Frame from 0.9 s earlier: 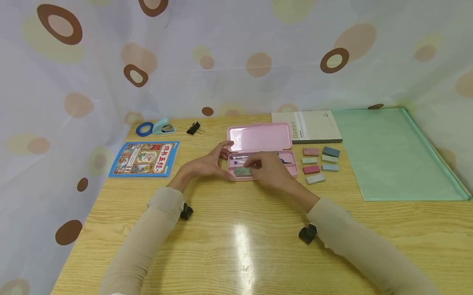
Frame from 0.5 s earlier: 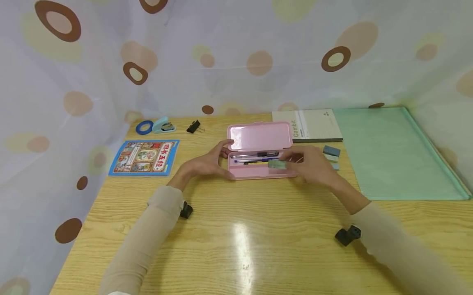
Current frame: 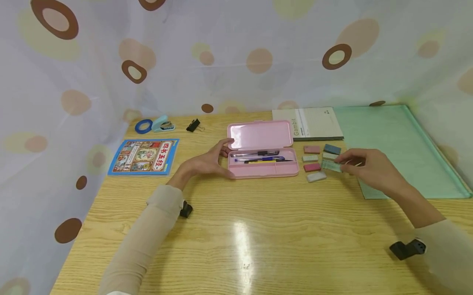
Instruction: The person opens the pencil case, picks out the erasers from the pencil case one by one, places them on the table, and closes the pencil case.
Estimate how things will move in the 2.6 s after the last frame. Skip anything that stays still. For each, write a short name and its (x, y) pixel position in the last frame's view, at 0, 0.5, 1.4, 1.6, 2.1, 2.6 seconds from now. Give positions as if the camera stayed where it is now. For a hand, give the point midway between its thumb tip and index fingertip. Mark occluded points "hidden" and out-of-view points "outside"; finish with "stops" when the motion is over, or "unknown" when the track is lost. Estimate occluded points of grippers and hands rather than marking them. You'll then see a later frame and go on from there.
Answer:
green eraser: (331, 166) (338, 176) stops
right hand: (338, 165) (345, 172) (309, 130) (299, 124) (299, 115) (296, 124)

